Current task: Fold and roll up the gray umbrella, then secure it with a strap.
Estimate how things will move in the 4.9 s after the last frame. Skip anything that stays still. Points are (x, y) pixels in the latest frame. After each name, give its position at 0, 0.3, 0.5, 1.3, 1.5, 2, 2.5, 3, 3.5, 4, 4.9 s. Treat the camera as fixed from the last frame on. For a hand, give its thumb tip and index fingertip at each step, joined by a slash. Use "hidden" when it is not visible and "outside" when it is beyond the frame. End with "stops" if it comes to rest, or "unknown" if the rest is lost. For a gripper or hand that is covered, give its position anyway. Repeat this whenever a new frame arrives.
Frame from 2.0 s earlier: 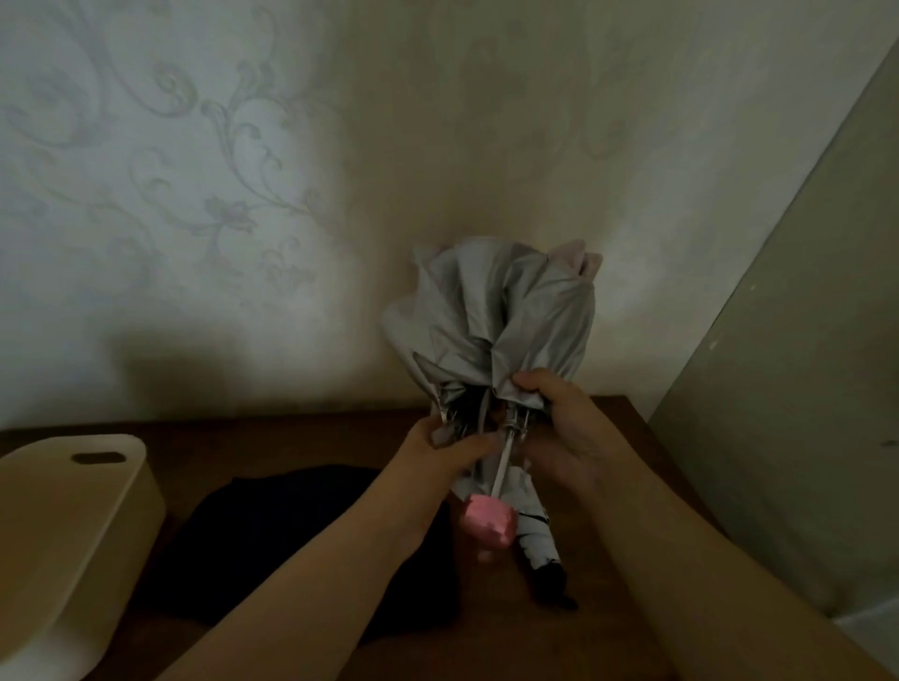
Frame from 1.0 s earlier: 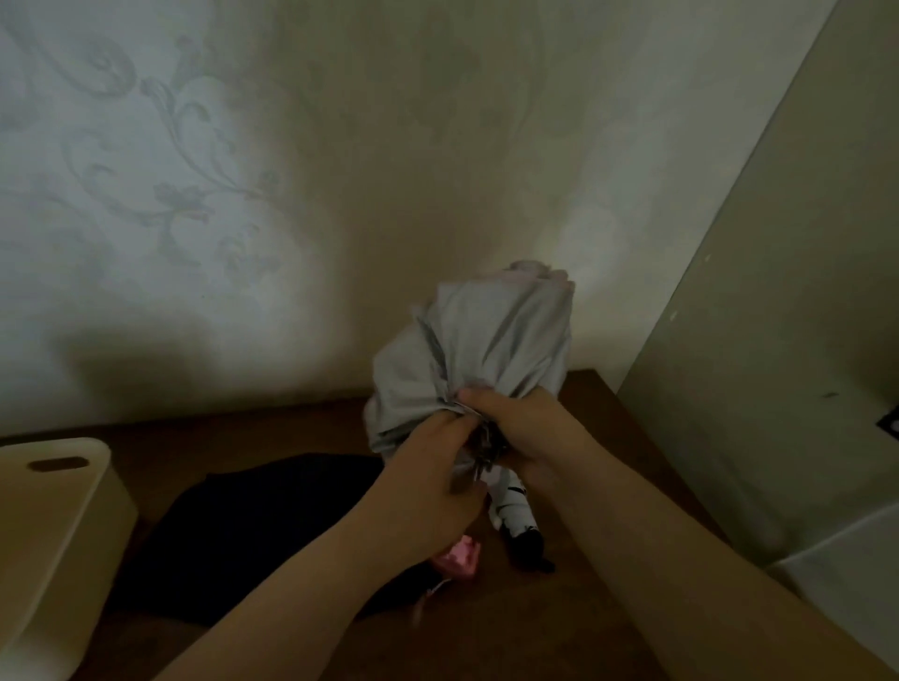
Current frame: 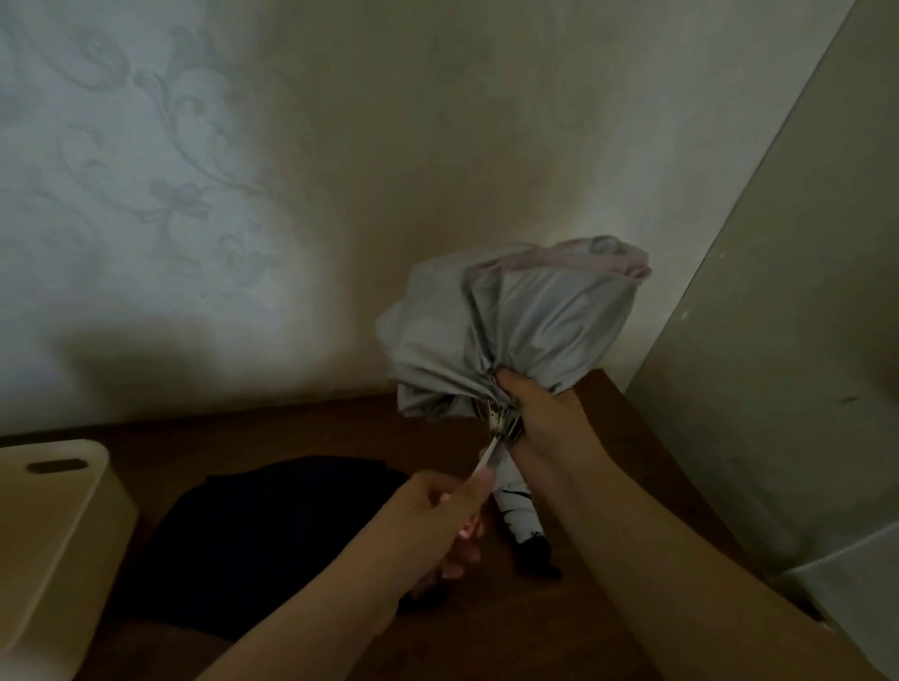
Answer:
gray umbrella with pink handle: (508, 341) (531, 318) (552, 308) (498, 327) (489, 335) (447, 368) (433, 408) (426, 462) (430, 510) (439, 480) (438, 487)
left hand: (487, 462)/(477, 485) (487, 465)/(476, 491) (493, 459)/(482, 477) (488, 416)/(488, 449) (477, 396)/(495, 429) (434, 408)/(446, 440) (435, 439)/(453, 457) (429, 469)/(449, 488) (447, 512)/(443, 534) (448, 491)/(454, 503) (446, 497)/(452, 507)
right hand: (489, 367)/(504, 347) (509, 351)/(503, 340) (527, 342)/(522, 332) (475, 366)/(458, 369) (465, 372)/(461, 368) (524, 409)/(527, 396) (499, 406)/(492, 390) (553, 460)/(551, 443) (541, 472)/(534, 467) (552, 463)/(554, 456) (559, 459)/(563, 460)

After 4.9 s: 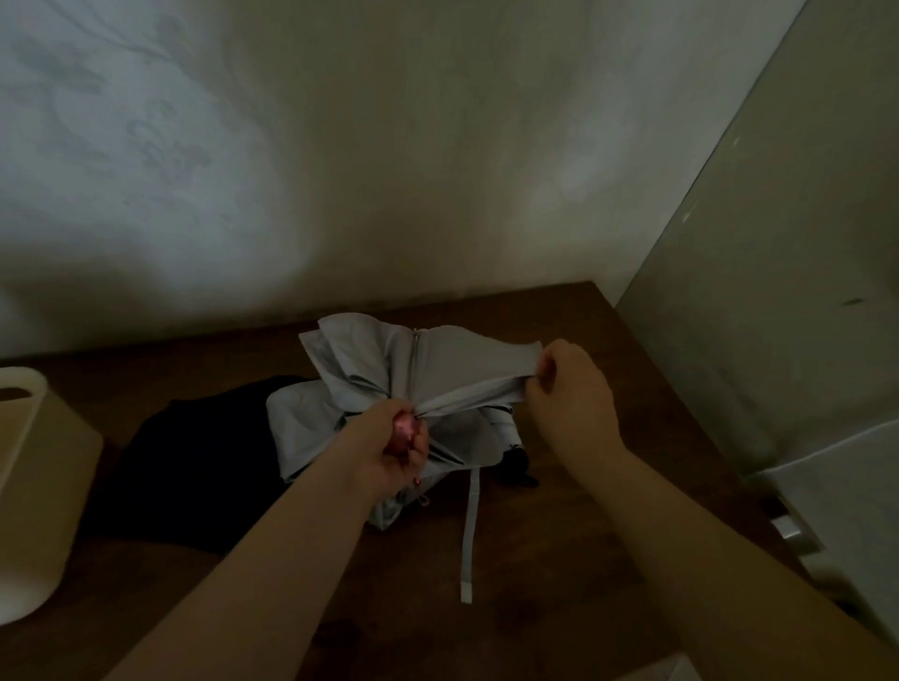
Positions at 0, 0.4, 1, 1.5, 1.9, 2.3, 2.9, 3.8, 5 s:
gray umbrella with pink handle: (403, 404) (394, 403) (399, 427) (414, 427) (414, 423) (416, 420) (400, 409) (377, 423) (403, 443)
left hand: (414, 414)/(419, 424) (406, 415)/(407, 427) (404, 437)/(391, 414) (426, 450)/(442, 438) (424, 442)/(440, 430) (413, 407)/(426, 401) (387, 389)/(395, 378) (382, 413)/(389, 418) (400, 428)/(396, 411)
right hand: (534, 372)/(538, 373) (529, 385)/(517, 378) (518, 402)/(493, 412) (543, 415)/(516, 416) (551, 423)/(525, 423) (516, 477)/(522, 467) (520, 389)/(513, 388) (467, 445)/(459, 422) (462, 395)/(463, 402)

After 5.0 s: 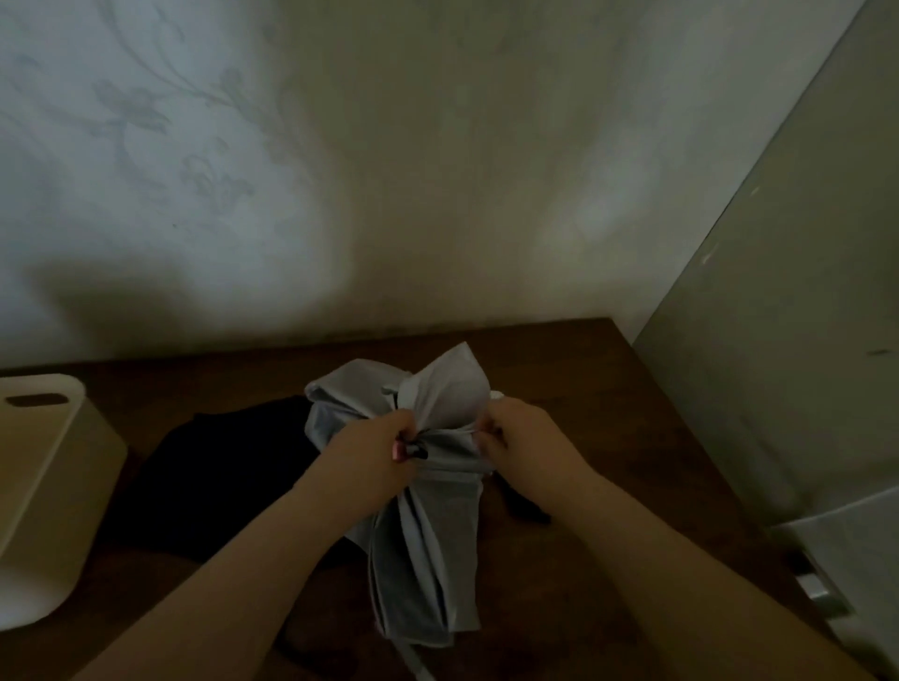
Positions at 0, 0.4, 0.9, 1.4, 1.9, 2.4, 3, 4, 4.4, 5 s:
gray umbrella with pink handle: (419, 470) (414, 467) (418, 467) (412, 471) (412, 470) (413, 472) (408, 476) (396, 483) (389, 481) (414, 470)
left hand: (416, 455)/(413, 437) (404, 435)/(404, 425) (417, 436)/(434, 416) (401, 433)/(419, 411) (391, 428)/(408, 414) (386, 431)/(399, 421) (381, 424)/(393, 417) (398, 435)/(391, 425) (394, 432)/(402, 405) (430, 456)/(447, 420)
right hand: (479, 426)/(480, 433) (538, 412)/(533, 410) (535, 414)/(531, 389) (494, 447)/(492, 435) (565, 423)/(549, 388) (566, 444)/(546, 434) (546, 469)/(517, 456) (448, 488)/(431, 440) (448, 451)/(434, 432) (508, 411)/(507, 398)

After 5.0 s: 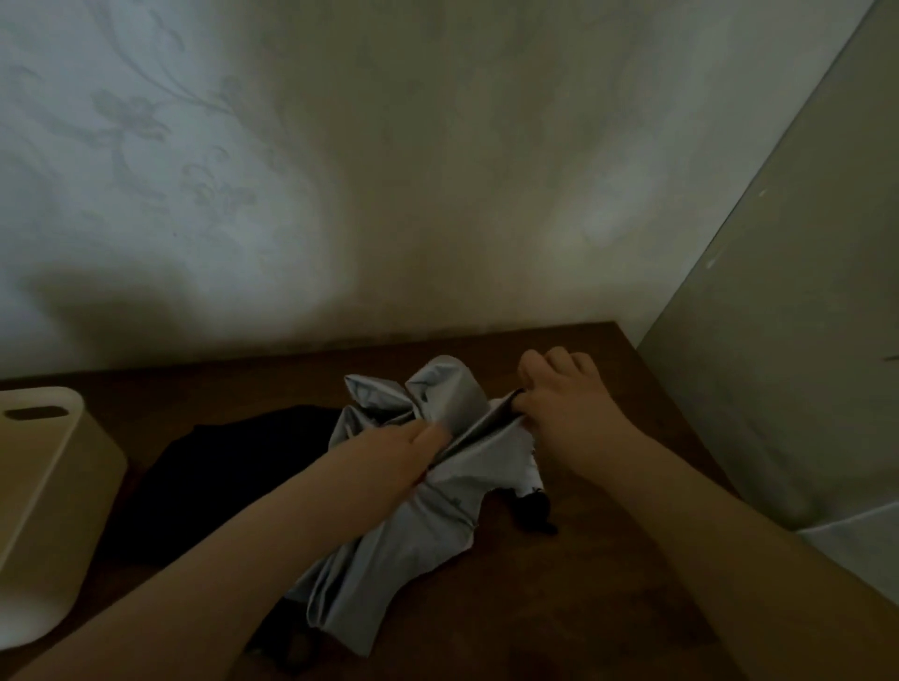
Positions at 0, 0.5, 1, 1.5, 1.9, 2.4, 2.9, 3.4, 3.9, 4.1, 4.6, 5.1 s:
gray umbrella with pink handle: (419, 484) (412, 461) (423, 458) (424, 463) (419, 468) (405, 481) (396, 481) (399, 493) (402, 498) (402, 495) (410, 482) (416, 486)
left hand: (435, 470)/(452, 432) (401, 438)/(434, 412) (414, 433)/(439, 400) (421, 426)/(436, 407) (418, 431)/(417, 404) (424, 443)/(418, 418) (395, 451)/(426, 421) (396, 458)/(428, 439) (401, 454)/(413, 440) (413, 463)/(417, 437) (428, 444)/(436, 432) (430, 428)/(435, 426)
right hand: (513, 422)/(513, 408) (532, 451)/(525, 437) (559, 431)/(556, 435) (540, 447)/(534, 445) (511, 523)/(519, 525) (350, 560)/(367, 557) (496, 408)/(479, 398) (510, 503)/(504, 492) (450, 511)/(437, 492) (478, 505)/(472, 495) (550, 461)/(561, 472) (526, 444)/(531, 436)

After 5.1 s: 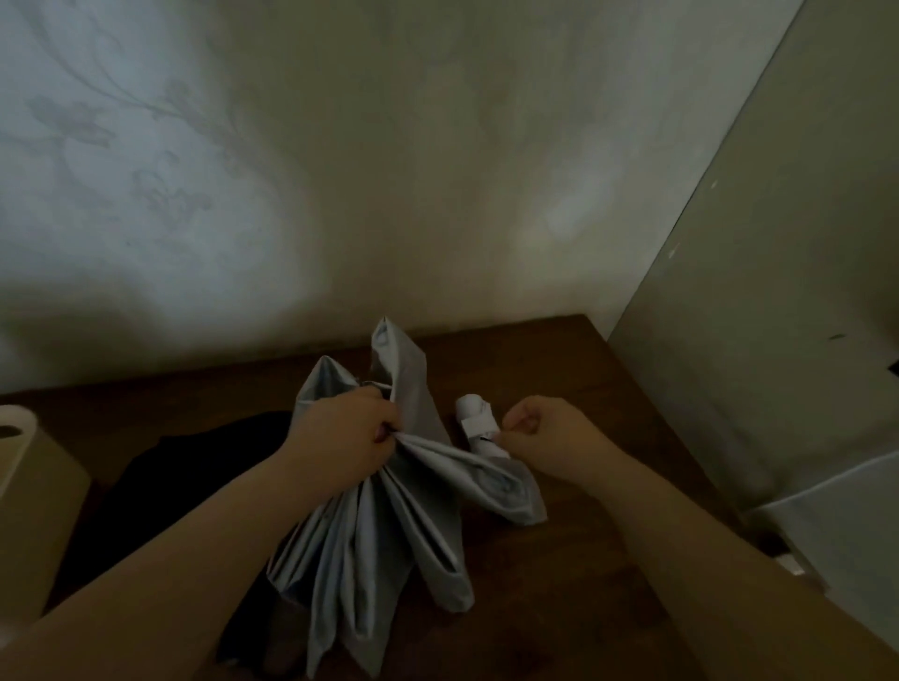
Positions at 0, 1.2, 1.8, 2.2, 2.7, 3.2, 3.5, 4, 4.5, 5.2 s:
gray umbrella with pink handle: (385, 484) (383, 488) (381, 484) (382, 488) (374, 487) (375, 486) (372, 487) (366, 491) (358, 490) (381, 501)
left hand: (397, 426)/(402, 424) (399, 425)/(396, 432) (389, 417)/(392, 429) (396, 425)/(400, 433) (385, 422)/(385, 430) (390, 420)/(396, 423) (387, 423)/(388, 424) (386, 419)/(387, 423) (361, 449)/(375, 427) (386, 449)/(388, 411)
right hand: (492, 437)/(497, 429) (460, 442)/(493, 446) (497, 443)/(514, 458) (495, 447)/(491, 438) (495, 423)/(494, 424) (515, 424)/(505, 423) (505, 416)/(480, 410) (411, 555)/(416, 551) (373, 543)/(350, 515) (480, 448)/(479, 438)

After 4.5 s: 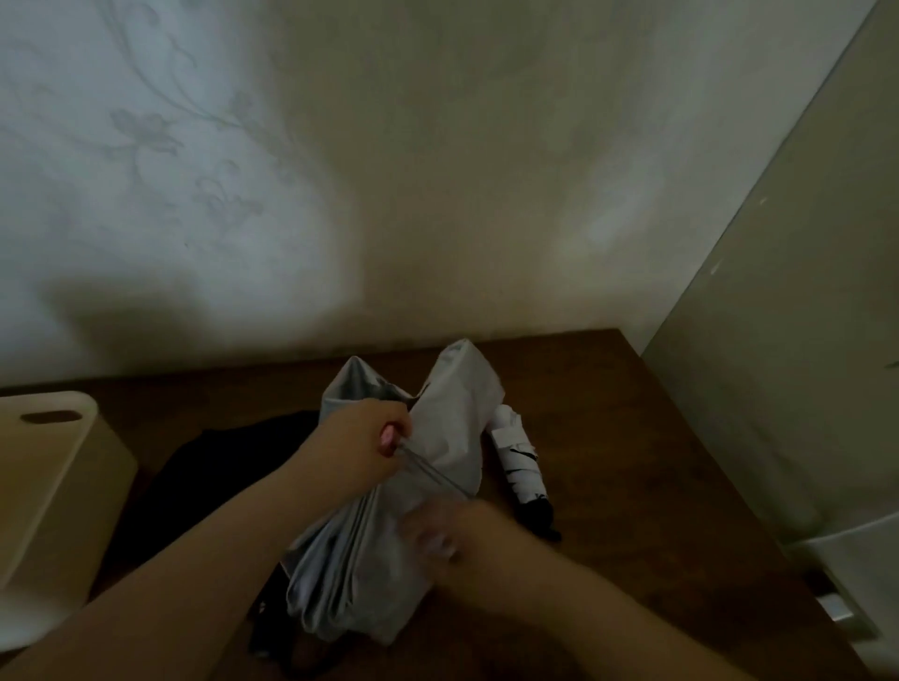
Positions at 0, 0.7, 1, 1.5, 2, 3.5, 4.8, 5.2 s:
gray umbrella with pink handle: (393, 494) (416, 506) (421, 513) (411, 519) (402, 512) stops
left hand: (398, 454)/(412, 433) (422, 455)/(425, 418) (425, 460)/(430, 418) (427, 463)/(444, 413) (416, 455)/(408, 365) (429, 452)/(429, 430) (428, 427)/(427, 427) (440, 437)/(438, 427)
right hand: (409, 548)/(386, 518) (517, 460)/(515, 450) (545, 467)/(519, 441) (447, 431)/(425, 403) (428, 442)/(414, 432) (421, 435)/(412, 429) (429, 426)/(417, 419) (432, 432)/(419, 420)

